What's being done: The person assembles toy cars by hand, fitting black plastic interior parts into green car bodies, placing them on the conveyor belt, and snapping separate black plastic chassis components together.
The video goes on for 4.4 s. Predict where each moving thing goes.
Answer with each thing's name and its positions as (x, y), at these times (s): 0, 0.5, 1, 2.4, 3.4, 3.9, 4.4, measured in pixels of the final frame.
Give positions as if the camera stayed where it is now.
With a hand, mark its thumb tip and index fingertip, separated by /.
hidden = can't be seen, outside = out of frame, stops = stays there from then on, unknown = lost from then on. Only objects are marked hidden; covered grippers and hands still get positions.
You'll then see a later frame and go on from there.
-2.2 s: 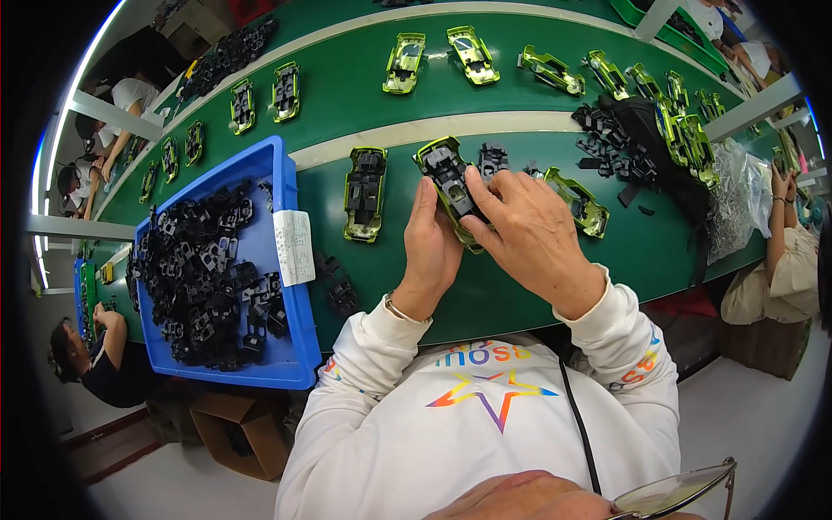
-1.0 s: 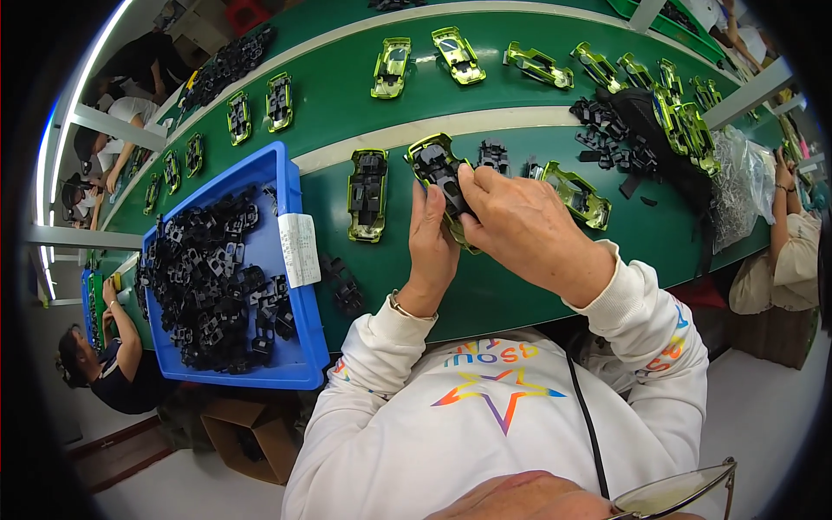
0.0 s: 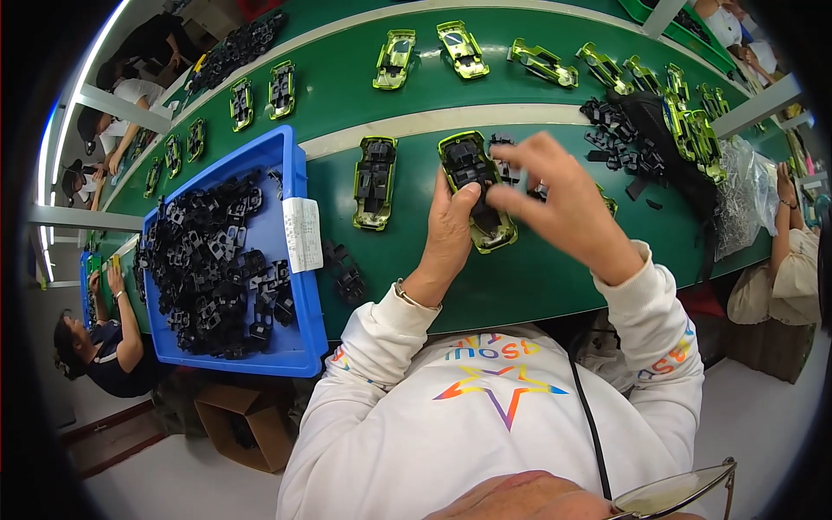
green car body with black interior: (476, 190) (504, 214) (466, 177) (476, 166) (471, 177) (475, 181) (451, 116)
small black plastic part: hidden hidden hidden (619, 155) (480, 177) hidden hidden
left hand: (474, 186)/(476, 161) (504, 207)/(501, 172) (452, 164)/(466, 146) (462, 151)/(473, 139) (470, 183)/(464, 142) (472, 185)/(469, 150) (443, 114)/(442, 98)
right hand: (503, 198)/(505, 155) (483, 165)/(478, 164) (657, 170)/(657, 156) (620, 161)/(618, 152) (496, 177)/(486, 166) (491, 177)/(502, 158) (530, 148)/(526, 127)

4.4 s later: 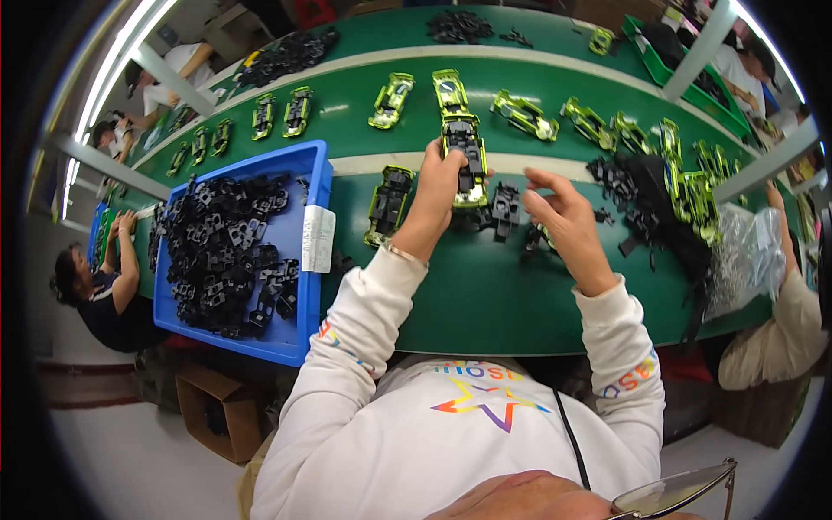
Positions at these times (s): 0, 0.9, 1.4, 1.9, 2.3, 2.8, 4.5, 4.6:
green car body with black interior: (464, 160) (359, 88) (322, 103) stops
green car body: (391, 100) (391, 100) (397, 87) (457, 102) (486, 211) (452, 235) (492, 279) (492, 279)
green car body: (450, 92) (452, 86) (556, 126) (632, 255) (633, 263) stops
black plastic chassis piece: (504, 209) (504, 209) (504, 209) (504, 209) (504, 209) (504, 209) (477, 186) (475, 185)
black plastic chassis piece: (534, 238) (534, 238) (534, 238) (534, 238) (534, 238) (533, 239) (575, 240) (575, 240)
left hand: (458, 157)/(460, 143) (346, 98)/(338, 93) (399, 99)/(371, 81) (453, 81)/(442, 82) (452, 169)/(478, 178) (428, 198)/(460, 201) (475, 190)/(465, 183) (474, 184)/(465, 182)
right hand: (527, 197)/(529, 178) (429, 110)/(445, 80) (551, 162)/(548, 112) (619, 264)/(625, 226) (609, 211)/(608, 198) (542, 243)/(535, 218) (603, 196)/(607, 184) (606, 195)/(609, 183)

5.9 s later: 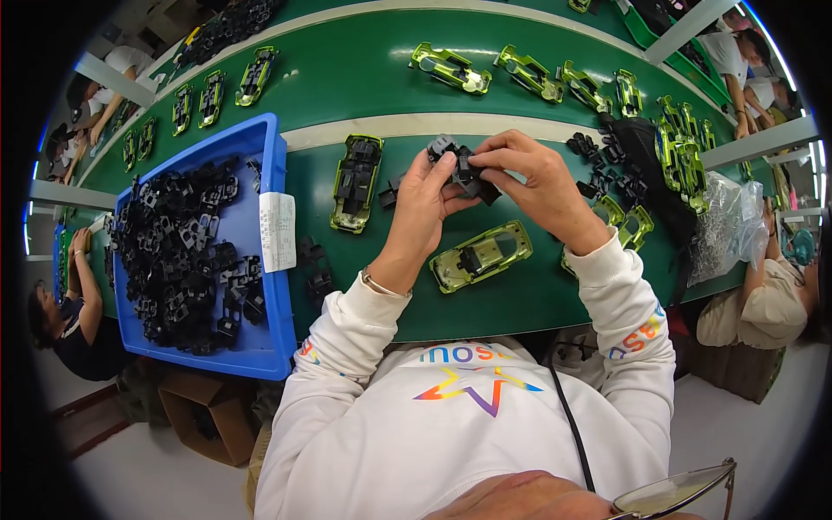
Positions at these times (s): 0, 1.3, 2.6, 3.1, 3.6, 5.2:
black plastic chassis piece: (462, 169) (477, 166) (484, 172) (473, 163) (449, 129) (449, 129)
black plastic chassis piece: (394, 192) (394, 192) (394, 192) (394, 192) (394, 192) (464, 159)
left hand: (446, 154)/(458, 149) (487, 177)/(456, 125) (484, 173)/(474, 144) (471, 154)/(464, 133) (426, 122)/(383, 94) (459, 183)/(451, 146)
right hand: (488, 177)/(476, 162) (496, 170)/(487, 149) (493, 176)/(494, 188) (492, 169)/(489, 175) (587, 182)/(590, 168) (528, 152)/(517, 130)

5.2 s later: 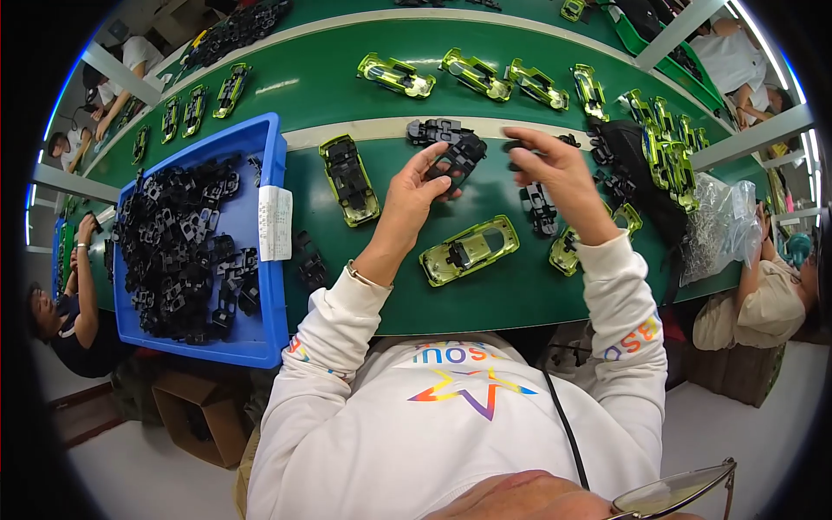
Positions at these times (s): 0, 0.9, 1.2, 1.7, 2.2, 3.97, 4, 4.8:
black plastic chassis piece: (455, 160) (454, 167) (446, 168) (446, 163) (443, 157) (424, 192) stops
black plastic chassis piece: (538, 208) hidden hidden hidden hidden (501, 154) (501, 155) (472, 173)
left hand: (450, 182)/(444, 149) (444, 166)/(442, 140) (433, 167)/(428, 144) (441, 164)/(435, 137) (453, 179)/(422, 131) (510, 151)/(504, 143) (504, 152)/(499, 143) (455, 139)/(462, 159)
right hand: (515, 151)/(505, 132) (472, 181)/(475, 164) (470, 180)/(468, 166) (460, 171)/(466, 163) (460, 163)/(462, 160) (545, 159)/(539, 137) (539, 159)/(531, 133) (495, 166)/(491, 148)

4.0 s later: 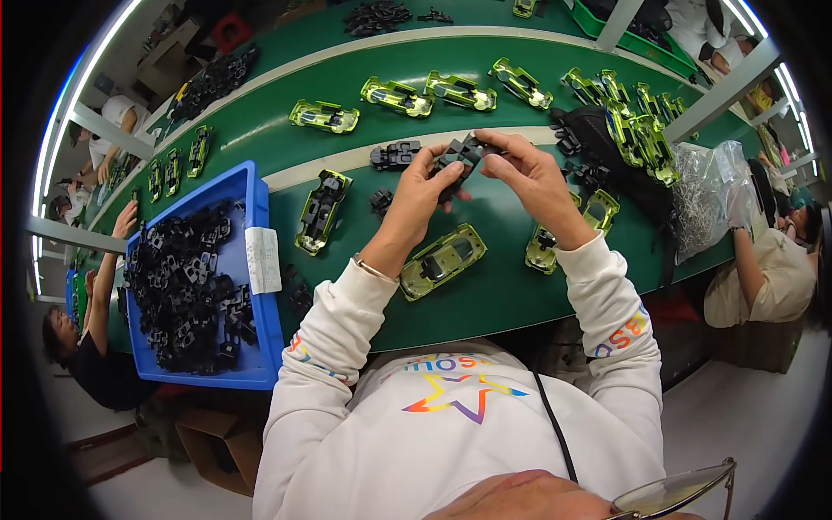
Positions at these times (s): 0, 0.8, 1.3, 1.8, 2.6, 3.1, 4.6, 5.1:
black plastic chassis piece: (458, 164) (429, 187) (420, 178) (430, 180) (452, 196) stops
left hand: (455, 161)/(453, 153) (404, 158)/(416, 175) (400, 151)/(407, 168) (430, 164)/(412, 168) (459, 183)/(439, 166) (227, 280)/(207, 261) (373, 194)/(375, 182) (375, 191)/(378, 172)
right hand: (488, 160)/(478, 137) (448, 176)/(443, 159) (435, 182)/(439, 168) (428, 185)/(426, 159) (548, 164)/(557, 151) (556, 166)/(550, 147) (425, 175)/(409, 162) (420, 172)/(417, 156)

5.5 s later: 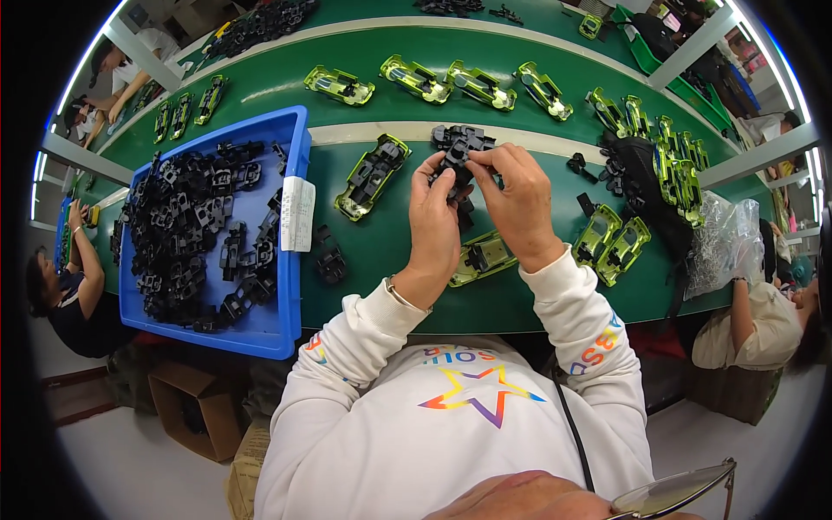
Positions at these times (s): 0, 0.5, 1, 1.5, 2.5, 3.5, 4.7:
green car body: (339, 86) (339, 86) (339, 86) (339, 86) (317, 91) (500, 173) (481, 180)
black plastic chassis piece: (456, 164) (453, 159) (470, 169) (487, 160) (526, 132) (512, 156) (463, 169)
left hand: (445, 170)/(445, 155) (440, 165)/(439, 143) (454, 155)/(461, 147) (475, 137)/(480, 133) (315, 82)/(280, 101) (441, 110)/(479, 108) (469, 160)/(449, 106)
right hand: (477, 165)/(482, 158) (472, 174)/(474, 162) (482, 160)/(481, 158) (496, 165)/(494, 161) (531, 149)/(540, 125) (502, 182)/(530, 134) (487, 188)/(481, 161)

